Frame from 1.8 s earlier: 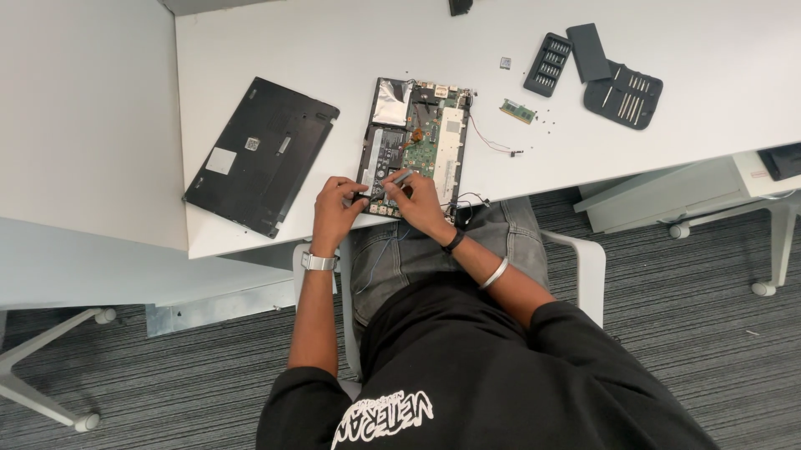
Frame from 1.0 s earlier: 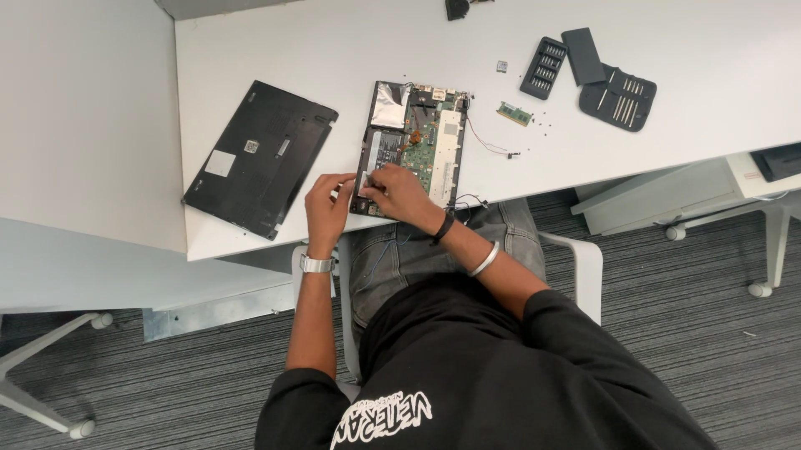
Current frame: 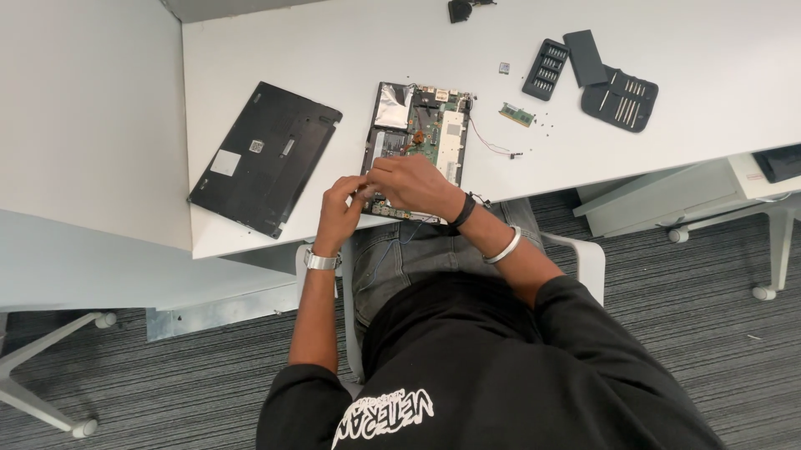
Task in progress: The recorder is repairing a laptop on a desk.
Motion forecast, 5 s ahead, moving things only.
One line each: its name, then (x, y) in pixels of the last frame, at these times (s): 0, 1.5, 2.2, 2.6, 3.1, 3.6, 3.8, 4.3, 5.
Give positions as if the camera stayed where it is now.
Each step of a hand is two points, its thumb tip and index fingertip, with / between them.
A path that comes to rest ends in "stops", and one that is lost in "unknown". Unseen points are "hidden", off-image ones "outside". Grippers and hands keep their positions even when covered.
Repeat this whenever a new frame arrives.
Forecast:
silver precision screwdriver: (370, 184) (376, 183) (370, 180) (481, 137) (516, 133) (584, 127) (584, 140) (569, 145) (566, 148)
left hand: (365, 191)/(369, 178) (365, 197)/(375, 184) (369, 190)/(372, 182) (373, 181)/(365, 166) (380, 181)/(372, 166) (380, 172)/(367, 152) (385, 174)/(368, 152) (428, 194)/(418, 169) (379, 170)/(371, 154)
right hand: (373, 187)/(376, 181) (377, 189)/(378, 183) (363, 188)/(373, 176) (506, 123)/(494, 126) (521, 128)/(513, 129) (587, 121)/(579, 121) (582, 131)/(575, 132) (556, 140)/(557, 141) (556, 140)/(554, 141)

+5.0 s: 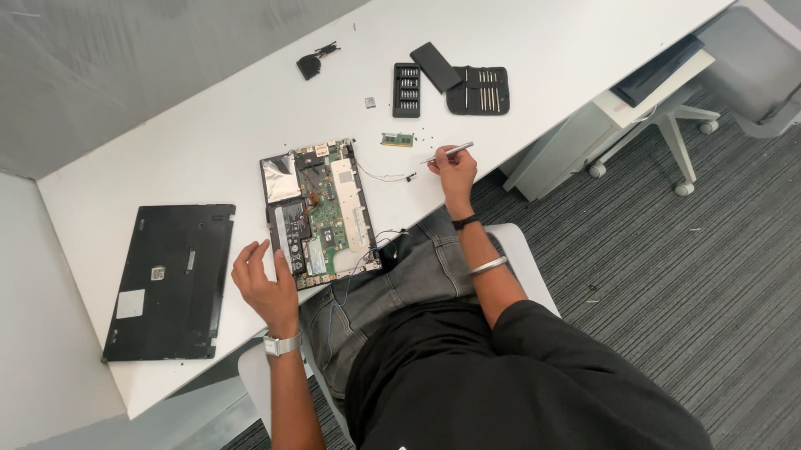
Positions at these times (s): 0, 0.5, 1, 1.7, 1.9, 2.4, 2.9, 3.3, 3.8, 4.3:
open laptop chassis with exposed motherboard: (320, 214) (320, 214) (320, 214) (320, 214) (320, 214) (320, 214) (318, 215) (310, 230) (292, 250) (296, 248)
silver precision screwdriver: (451, 153) (358, 218) (353, 224) (349, 228) (348, 228) (348, 228) (360, 201) (333, 183) (292, 190) (293, 198)
left hand: (279, 252)/(265, 241) (336, 256)/(326, 241) (326, 256)/(325, 246) (322, 258)/(319, 248) (323, 258)/(320, 249) (324, 258)/(319, 247) (364, 288)/(351, 269) (322, 310)/(325, 295) (281, 300)/(263, 293) (275, 246)/(255, 237)
right hand: (438, 150)/(438, 150) (350, 222)/(348, 224) (343, 230)/(342, 228) (336, 237)/(334, 231) (337, 237)/(336, 231) (335, 238)/(335, 231) (350, 202)/(348, 203) (324, 186)/(324, 184) (284, 200)/(283, 196) (283, 209)/(283, 207)

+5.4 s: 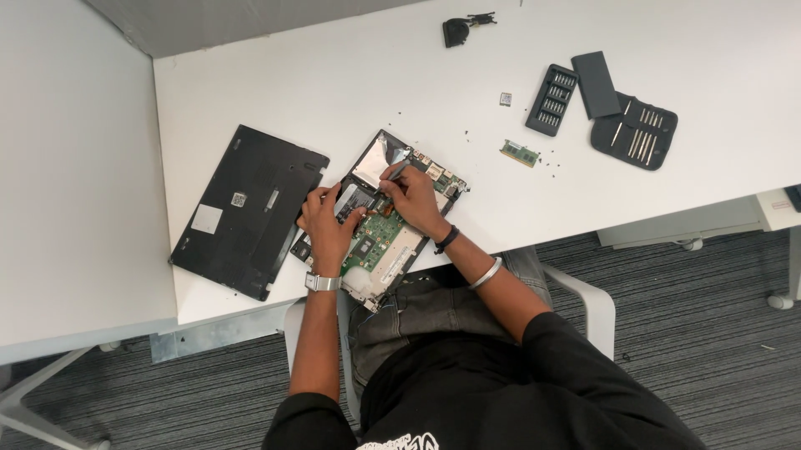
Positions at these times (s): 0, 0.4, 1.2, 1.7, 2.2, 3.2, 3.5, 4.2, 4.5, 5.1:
open laptop chassis with exposed motherboard: (379, 219) (379, 219) (379, 219) (379, 219) (379, 219) (379, 219) (379, 219) (379, 219) (383, 226) (396, 228)
silver precision screwdriver: (396, 174) (395, 175) (366, 176) (371, 182) (364, 173) (365, 171) (355, 170) (464, 135) (469, 192) (481, 213)
left hand: (366, 211)/(338, 186) (368, 212)/(340, 186) (379, 182)/(368, 173) (371, 182)/(376, 175) (369, 178)/(367, 174) (365, 177)/(367, 177) (366, 176)/(361, 171) (358, 195)/(335, 177) (372, 204)/(353, 179) (392, 180)/(385, 175)
right hand: (382, 182)/(384, 178) (381, 182)/(383, 179) (368, 189)/(368, 180) (379, 179)/(365, 175) (358, 183)/(374, 173) (367, 178)/(367, 172) (365, 176)/(366, 167) (458, 132)/(457, 137) (460, 190)/(470, 191) (473, 211)/(484, 227)

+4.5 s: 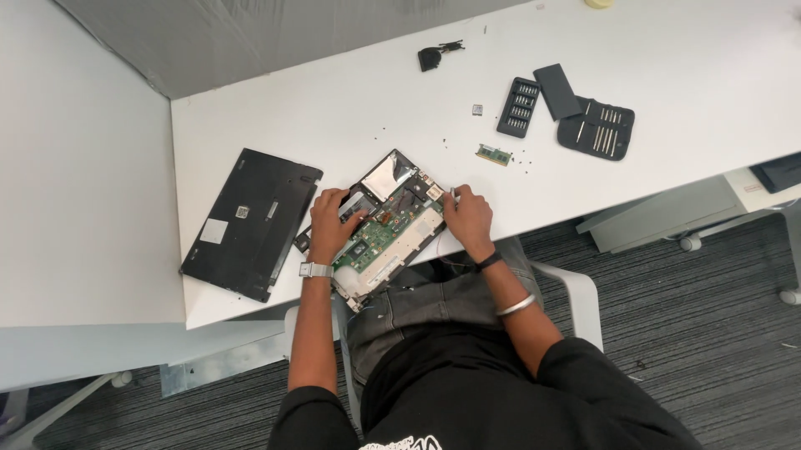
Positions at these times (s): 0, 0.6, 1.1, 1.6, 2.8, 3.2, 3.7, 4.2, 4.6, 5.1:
silver precision screwdriver: (453, 195) (464, 211) (458, 214) (458, 213) (563, 168) (566, 168) (565, 161) (560, 157) (441, 161) (401, 171)
left hand: (364, 212)/(346, 191) (382, 190)/(376, 186) (373, 187)/(372, 178) (374, 190)/(365, 188) (378, 193)/(370, 183) (377, 192)/(368, 183) (376, 195)/(367, 184) (375, 195)/(366, 185) (377, 201)/(366, 190) (380, 204)/(370, 192)
right hand: (445, 193)/(455, 195) (456, 209)/(469, 224) (447, 215)/(461, 214) (446, 214)/(462, 213) (554, 163)/(558, 160) (559, 164)/(563, 160) (559, 155)/(563, 153) (556, 153)/(558, 150) (435, 159)/(434, 156) (389, 176)/(392, 173)

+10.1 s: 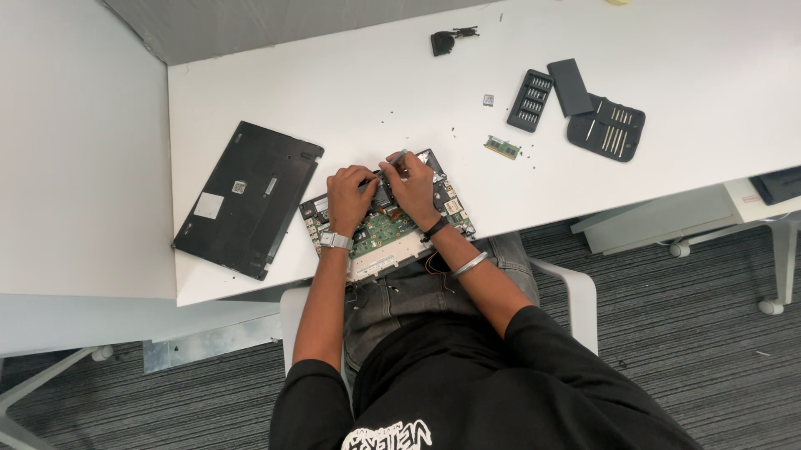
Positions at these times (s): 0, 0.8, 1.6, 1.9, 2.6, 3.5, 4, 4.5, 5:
silver precision screwdriver: (394, 162) (397, 161) (393, 163) (391, 164) (390, 166) (436, 161) (524, 178) (596, 193) (595, 181)
left hand: (378, 181)/(374, 180) (378, 183)/(374, 176) (379, 184)/(375, 176) (379, 183)/(375, 176) (378, 182)/(374, 175) (411, 184)/(407, 171) (492, 184)/(490, 181) (546, 194)/(542, 192) (509, 168)/(510, 154)
right hand: (383, 162)/(389, 161) (388, 159)/(396, 160) (383, 162)/(392, 161) (380, 164)/(391, 164) (382, 164)/(391, 165) (428, 158)/(430, 157) (519, 172)/(517, 172) (598, 186)/(590, 189) (598, 174)/(590, 176)

